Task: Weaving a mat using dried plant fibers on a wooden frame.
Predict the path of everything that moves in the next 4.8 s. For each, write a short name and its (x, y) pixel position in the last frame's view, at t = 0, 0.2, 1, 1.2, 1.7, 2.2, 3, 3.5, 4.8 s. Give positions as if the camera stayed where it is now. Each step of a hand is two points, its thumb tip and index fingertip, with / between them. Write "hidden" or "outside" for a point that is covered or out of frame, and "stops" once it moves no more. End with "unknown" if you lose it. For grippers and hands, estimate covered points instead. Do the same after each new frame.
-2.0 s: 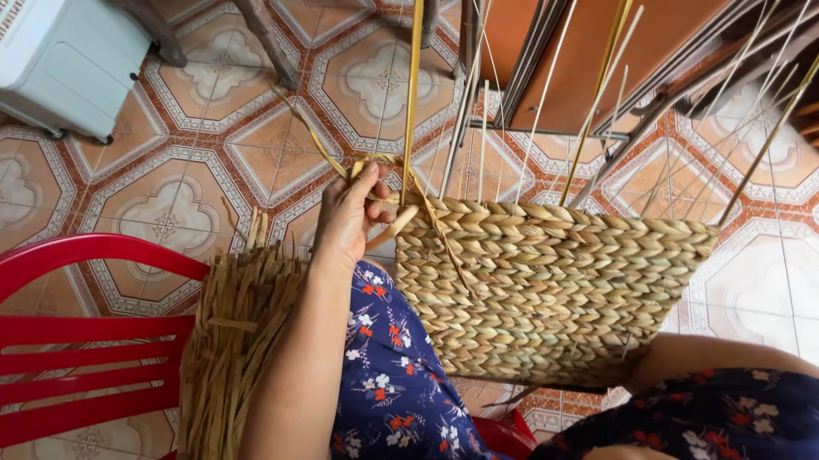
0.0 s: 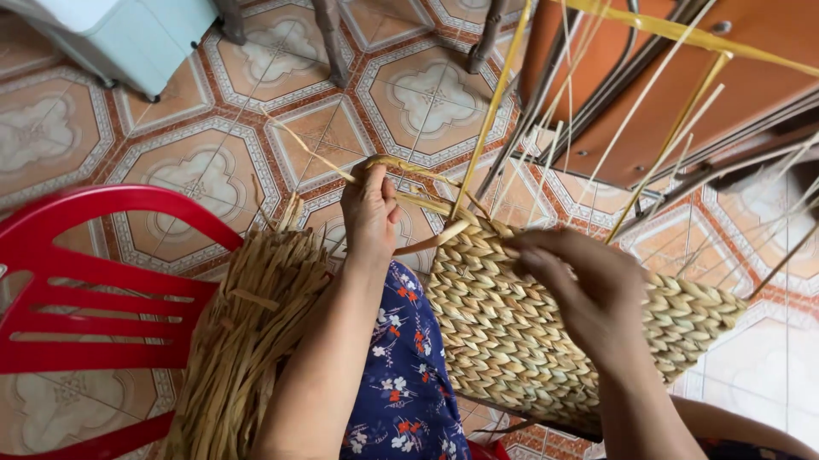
woven mat on yellow frame: (569, 313) (553, 312) (541, 304) (545, 304) (558, 319) (558, 315) (552, 324) (553, 314) (556, 316)
long dried fiber strand: (365, 169) (323, 189) (345, 184) (297, 180) (398, 193) (378, 205) (398, 242) (426, 183) (570, 271)
short dried fiber strand: (429, 241) (429, 241) (394, 213) (389, 202) (452, 219) (526, 241) (449, 297) (444, 287) (455, 281)
left hand: (378, 162)/(383, 168) (305, 168)/(335, 164) (436, 224)/(432, 220) (423, 209)/(430, 214) (429, 213)/(447, 212) (431, 213)/(428, 213) (449, 219)/(456, 214) (466, 205)/(460, 212) (460, 198)/(458, 195)
right hand: (532, 272)/(520, 256) (441, 212)/(435, 195) (398, 183)/(420, 183) (399, 175)/(414, 172) (460, 204)/(463, 184) (483, 230)/(480, 231) (479, 219)/(468, 204) (466, 246)/(454, 233) (629, 309)/(596, 315)

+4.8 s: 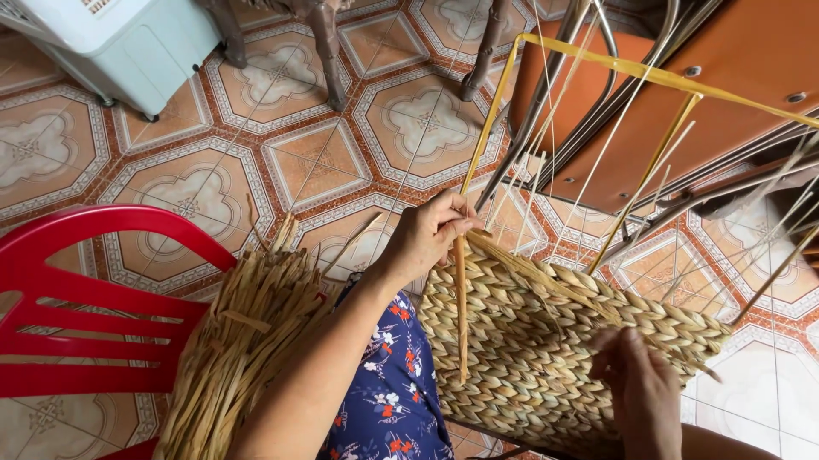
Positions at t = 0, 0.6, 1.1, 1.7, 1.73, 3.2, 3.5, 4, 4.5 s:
long dried fiber strand: (576, 294) (543, 294) (492, 290) (491, 281) (491, 282) (563, 257) (577, 276) (581, 279) (600, 305)
short dried fiber strand: (461, 300) (504, 223) (515, 237) (517, 252) (517, 251) (533, 294) (529, 288) (536, 263) (542, 242)
left hand: (471, 220)/(470, 217) (481, 233)/(484, 225) (481, 221)/(489, 224) (482, 226)/(479, 212) (488, 229)/(484, 214) (500, 237)/(512, 236) (502, 228)/(504, 219) (513, 248)/(514, 243) (512, 237)/(514, 236)
right hand: (631, 333)/(599, 338) (526, 236)/(516, 219) (510, 247)/(516, 233) (492, 285)/(514, 272) (483, 288)/(506, 272) (554, 260)/(559, 245) (545, 272)/(553, 270) (556, 277)/(551, 262) (531, 250)/(534, 248)

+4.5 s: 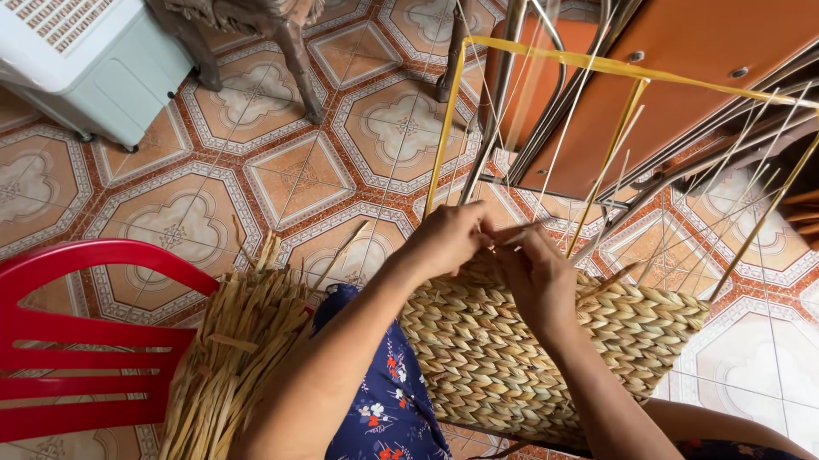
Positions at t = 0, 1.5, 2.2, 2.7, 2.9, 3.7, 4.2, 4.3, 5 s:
dried fiber strand: hidden hidden (273, 310) (549, 320) (608, 300) (616, 325) (616, 341) (599, 327) (592, 240)
left hand: (486, 232)/(488, 231) (258, 295)/(249, 290) (313, 224)/(312, 219) (561, 284)/(563, 271) (466, 230)/(463, 227) (482, 254)/(481, 249) (493, 236)/(486, 227) (497, 235)/(491, 227) (503, 251)/(500, 235)
right hand: (503, 243)/(506, 241) (563, 352)/(567, 342) (576, 350)/(571, 330) (553, 407)/(541, 376) (596, 423)/(584, 406) (508, 252)/(506, 241) (507, 278)/(519, 275) (509, 289)/(516, 281) (523, 245)/(523, 234)

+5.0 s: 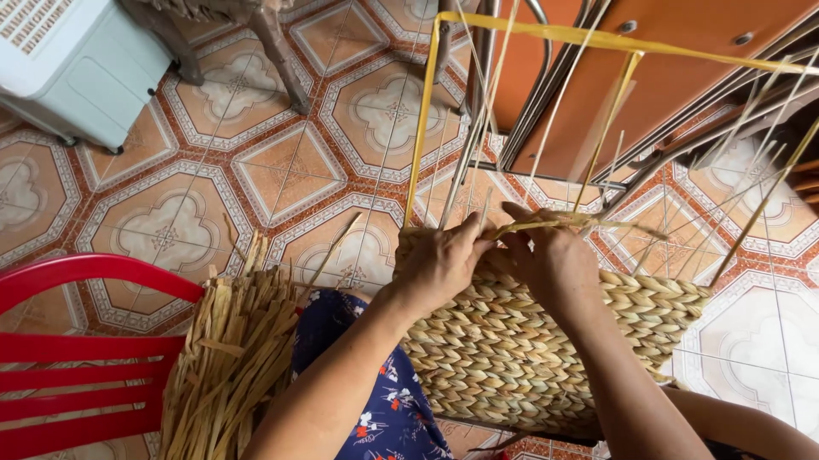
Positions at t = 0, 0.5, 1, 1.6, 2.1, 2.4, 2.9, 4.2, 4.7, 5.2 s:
dried fiber strand: (576, 224) (536, 315) (533, 315) (578, 264) (613, 225) (610, 205) (552, 255) (563, 304) (564, 321) (572, 325)
left hand: (486, 242)/(482, 225) (478, 230)/(479, 233) (477, 216)/(476, 210) (505, 248)/(508, 247) (499, 246)/(493, 236) (498, 231)/(500, 225) (518, 235)/(515, 240) (510, 235)/(507, 235) (536, 248)/(536, 239) (525, 237)/(519, 225)
right hand: (505, 234)/(505, 222) (535, 246)/(529, 235) (543, 262)/(552, 252) (539, 254)/(535, 240) (531, 229)/(538, 203) (595, 225)/(579, 232) (535, 262)/(536, 244) (588, 232)/(570, 232) (550, 260)/(559, 243) (555, 277)/(558, 270)

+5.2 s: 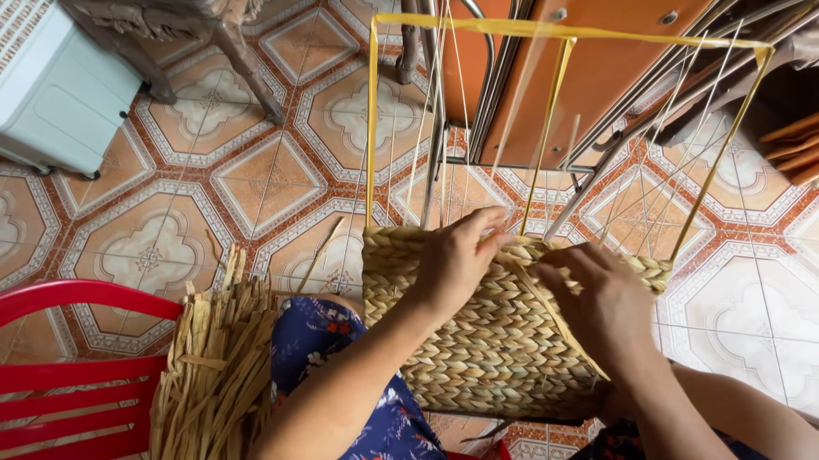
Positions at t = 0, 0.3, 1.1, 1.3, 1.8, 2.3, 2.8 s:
dried fiber strand: (557, 313) (578, 257) (599, 203) (595, 199) (640, 184) (605, 250) (602, 269)
left hand: (504, 230)/(497, 218) (523, 254)/(525, 244) (518, 240)/(504, 243) (521, 231)/(508, 234) (511, 235)/(520, 234) (517, 232)/(517, 235) (518, 249)/(539, 242)
right hand: (535, 267)/(539, 260) (560, 251)/(562, 246) (538, 267)/(544, 246) (529, 290)/(524, 278) (553, 205)/(542, 183) (647, 256)/(630, 256) (602, 318)/(592, 292)

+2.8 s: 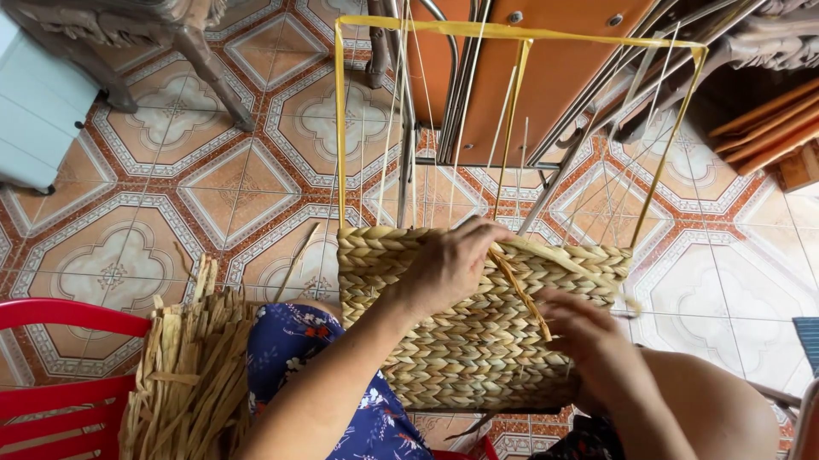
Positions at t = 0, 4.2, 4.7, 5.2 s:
woven mat on yellow frame: (476, 317) hidden hidden (495, 268)
thick dried fiber strand: hidden (155, 322) (187, 286) (31, 319)
left hand: (483, 246)/(503, 238) (175, 351)/(161, 342) (187, 297)/(186, 300) (16, 279)/(18, 273)

